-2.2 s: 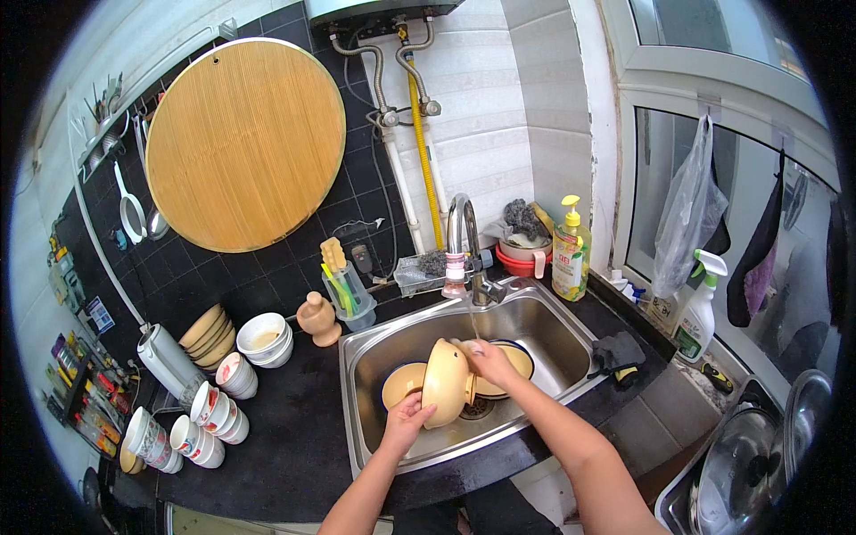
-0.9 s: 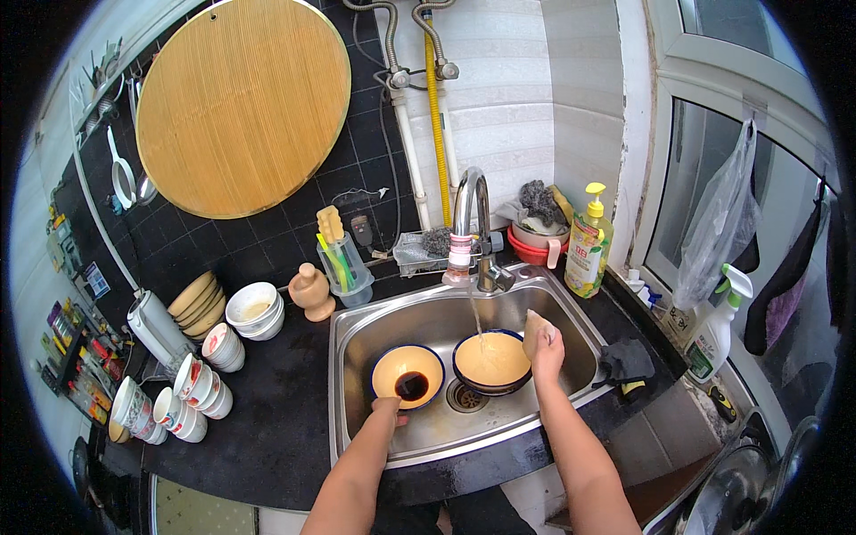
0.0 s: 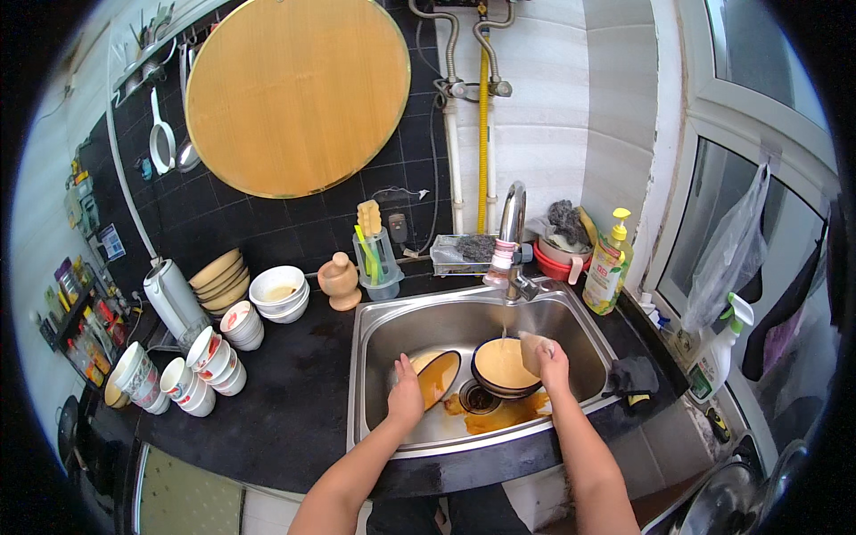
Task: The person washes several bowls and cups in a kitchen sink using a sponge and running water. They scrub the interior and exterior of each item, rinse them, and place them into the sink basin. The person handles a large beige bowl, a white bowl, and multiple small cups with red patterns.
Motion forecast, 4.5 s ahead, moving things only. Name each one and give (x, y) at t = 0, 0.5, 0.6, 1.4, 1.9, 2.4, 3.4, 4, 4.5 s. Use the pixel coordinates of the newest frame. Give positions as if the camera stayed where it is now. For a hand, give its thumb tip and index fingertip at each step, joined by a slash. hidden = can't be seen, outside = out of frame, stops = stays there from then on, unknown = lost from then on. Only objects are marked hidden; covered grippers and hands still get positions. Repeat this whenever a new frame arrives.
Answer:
beige bowl with blue rim: (436, 380) (421, 364) (423, 366) (437, 360) (457, 379) (433, 357) (430, 352) (449, 368) (440, 367)
pink and brown sponge: (532, 352) (434, 391) (446, 373) (420, 380) (428, 330) (460, 378) (456, 354) (433, 368) (458, 354)
left hand: (413, 388)/(399, 357) (398, 390)/(395, 370) (406, 395)/(401, 374) (415, 395)/(417, 369) (426, 402)/(431, 377) (415, 394)/(406, 365) (414, 390)/(405, 362) (412, 390)/(417, 379) (394, 365)/(411, 367)
right hand: (539, 346)/(540, 343) (439, 402)/(426, 397) (444, 387)/(442, 382) (433, 397)/(420, 389) (425, 346)/(422, 331) (462, 369)/(484, 364) (448, 385)/(448, 370) (425, 398)/(422, 376) (435, 366)/(447, 354)

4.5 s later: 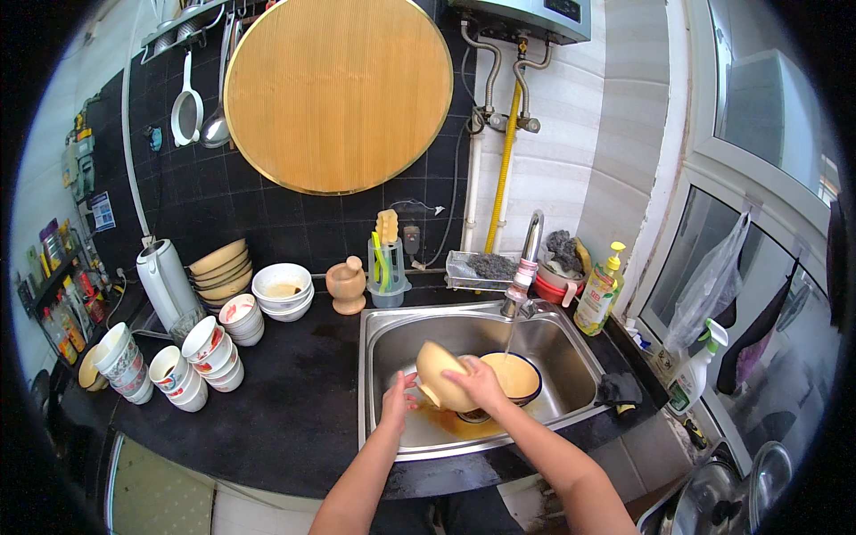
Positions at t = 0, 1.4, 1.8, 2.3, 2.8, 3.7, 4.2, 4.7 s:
beige bowl with blue rim: (445, 376) (453, 372) (477, 357) (505, 368) stops
pink and brown sponge: (467, 364) (470, 328) (502, 377) (556, 359) (535, 363) (514, 373) (509, 375) (507, 377)
white bowl: (282, 284) (282, 284) (282, 284) (282, 284) (282, 284) (280, 286) (285, 292) (305, 327)
white bowl: (285, 298) (285, 298) (285, 298) (285, 298) (285, 298) (285, 300) (289, 306) (311, 342)
white bowl: (288, 312) (288, 312) (288, 312) (288, 312) (288, 312) (290, 311) (295, 318) (316, 355)
left hand: (400, 373)/(412, 376) (437, 389)/(440, 377) (466, 394)/(467, 386) (493, 396)/(497, 394) (463, 376)/(468, 367) (281, 290)/(268, 315) (278, 309)/(277, 313) (293, 353)/(298, 353)
right hand: (446, 373)/(454, 364) (464, 332)/(459, 329) (511, 358)/(508, 356) (566, 358)/(566, 355) (546, 358)/(546, 353) (521, 368)/(522, 365) (518, 371)/(518, 365) (513, 372)/(512, 366)

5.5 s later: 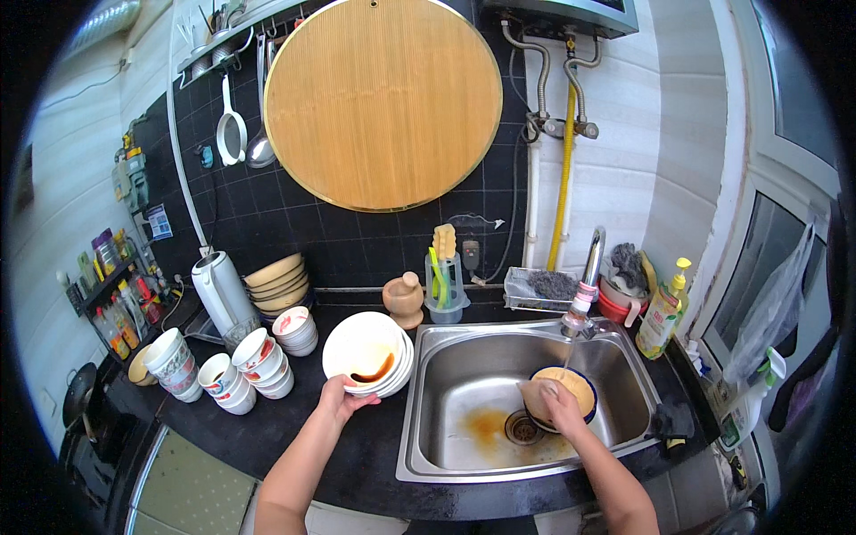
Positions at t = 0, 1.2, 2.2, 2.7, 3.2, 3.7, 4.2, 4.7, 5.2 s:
pink and brown sponge: (536, 397) (531, 396) (518, 398) (513, 394) (504, 393) (499, 389) (485, 392) (480, 382) (509, 411)
white bowl: (364, 349) (470, 391) (477, 387) (477, 384) (513, 376) (506, 403) (503, 394) (513, 411) (490, 387)
white bowl: (373, 362) (470, 404) (463, 388) stops
white bowl: (383, 374) (472, 416) (476, 412) (476, 412) hidden hidden hidden hidden hidden
left hand: (352, 382)/(362, 377) (457, 409)/(457, 408) (445, 389)/(439, 385) (448, 384)/(444, 382) (483, 381)/(478, 379) (480, 423)/(475, 397) (480, 417)/(474, 392) (485, 427)/(491, 401) (476, 414)/(463, 384)
right hand: (541, 391)/(538, 382) (541, 386)/(540, 380) (521, 390)/(522, 382) (516, 389)/(517, 380) (502, 402)/(499, 390) (491, 417)/(487, 393) (485, 421)/(478, 406) (491, 397)/(485, 389) (519, 398)/(530, 400)

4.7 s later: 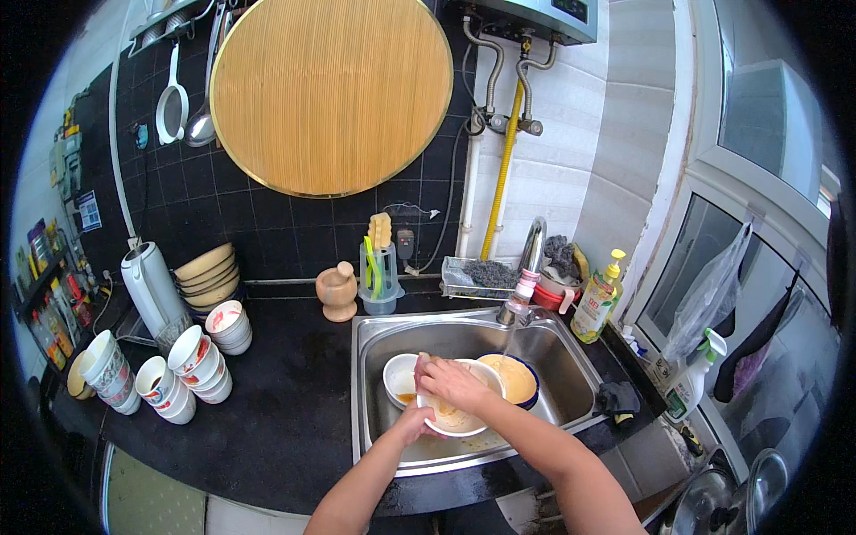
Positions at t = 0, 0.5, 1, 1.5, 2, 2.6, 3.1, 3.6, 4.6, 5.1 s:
pink and brown sponge: (424, 372) (454, 399) (423, 390) (446, 386) (436, 378) (454, 378) (454, 374) (454, 371) (429, 359) (468, 410)
white bowl: (461, 399) (435, 376) (459, 386) (437, 376) (443, 386) (443, 395) (452, 379) (419, 375) (448, 401) (448, 380)
left hand: (434, 417)/(435, 391) (422, 405)/(404, 375) (443, 411)/(433, 379) (419, 388)/(408, 376) (413, 384)/(413, 379) (411, 376)/(432, 384) (421, 386)/(428, 372) (414, 383)/(413, 366) (447, 419)/(450, 402) (443, 405)/(442, 386)
right hand: (437, 386)/(430, 378) (463, 386)/(474, 387) (431, 405)/(428, 394) (447, 405)/(449, 394) (463, 417)/(439, 390) (438, 385)/(444, 383) (489, 357)/(480, 359) (445, 395)/(445, 374) (440, 377)/(435, 373) (471, 383)/(462, 383)

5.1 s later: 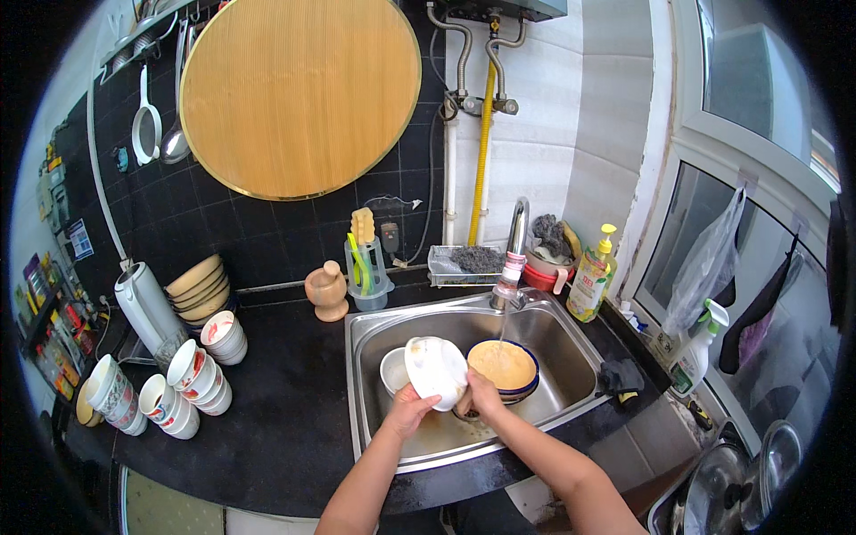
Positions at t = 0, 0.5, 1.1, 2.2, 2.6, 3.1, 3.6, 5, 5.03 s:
pink and brown sponge: (464, 400) (450, 414) (429, 365) (473, 390) (471, 391) (471, 390) (468, 387) (416, 371) (410, 380)
white bowl: (436, 372) (441, 373) (439, 405) (452, 421) (453, 423) (446, 428) (441, 433) stops
white bowl: (396, 372) (396, 372) (396, 372) (396, 372) (396, 372) (396, 372) (397, 377) (430, 383) (428, 381)
left hand: (436, 398)/(434, 378) (443, 406)/(444, 392) (433, 409)/(436, 391) (434, 437)/(437, 429) (433, 447)/(437, 441) (413, 428)/(409, 426) (386, 394)/(386, 398) (396, 382)/(401, 377) (391, 379)/(399, 375)
right hand: (464, 372)/(456, 373) (453, 389)/(447, 396) (439, 392)/(421, 369) (486, 372)/(480, 371) (481, 374)/(476, 372) (480, 373)/(476, 370) (477, 372)/(473, 370) (419, 403)/(409, 385) (416, 407)/(404, 391)

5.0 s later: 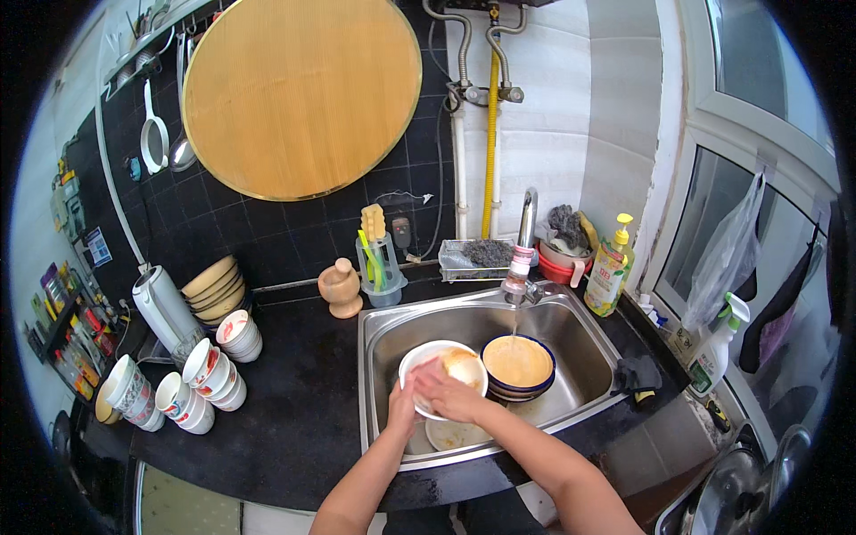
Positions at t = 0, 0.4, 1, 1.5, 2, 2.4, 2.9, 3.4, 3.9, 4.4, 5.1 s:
pink and brown sponge: (425, 376) (431, 374) (419, 371) (461, 383) (443, 358) (435, 404) (455, 376) (473, 349) (420, 356) (425, 355) (454, 358)
white bowl: (445, 377) (451, 380) (470, 397) (434, 375) (448, 377) (447, 378) (456, 369) (436, 368) (431, 372) (443, 391) (421, 365)
left hand: (406, 375)/(416, 371) (408, 374)/(420, 371) (434, 395)/(435, 380) (408, 386)/(401, 366) (409, 373)/(417, 370) (403, 372)/(421, 376) (418, 369)/(440, 376) (423, 382)/(423, 363) (431, 390)/(431, 372) (448, 405)/(450, 389) (424, 385)/(418, 362)
right hand: (430, 403)/(419, 387) (438, 399)/(422, 379) (433, 384)/(429, 377) (459, 387)/(465, 372) (428, 389)/(434, 366) (426, 422)/(432, 403) (486, 336)/(484, 337) (469, 358)/(474, 345) (427, 391)/(415, 369) (432, 374)/(421, 362) (451, 376)/(452, 355)

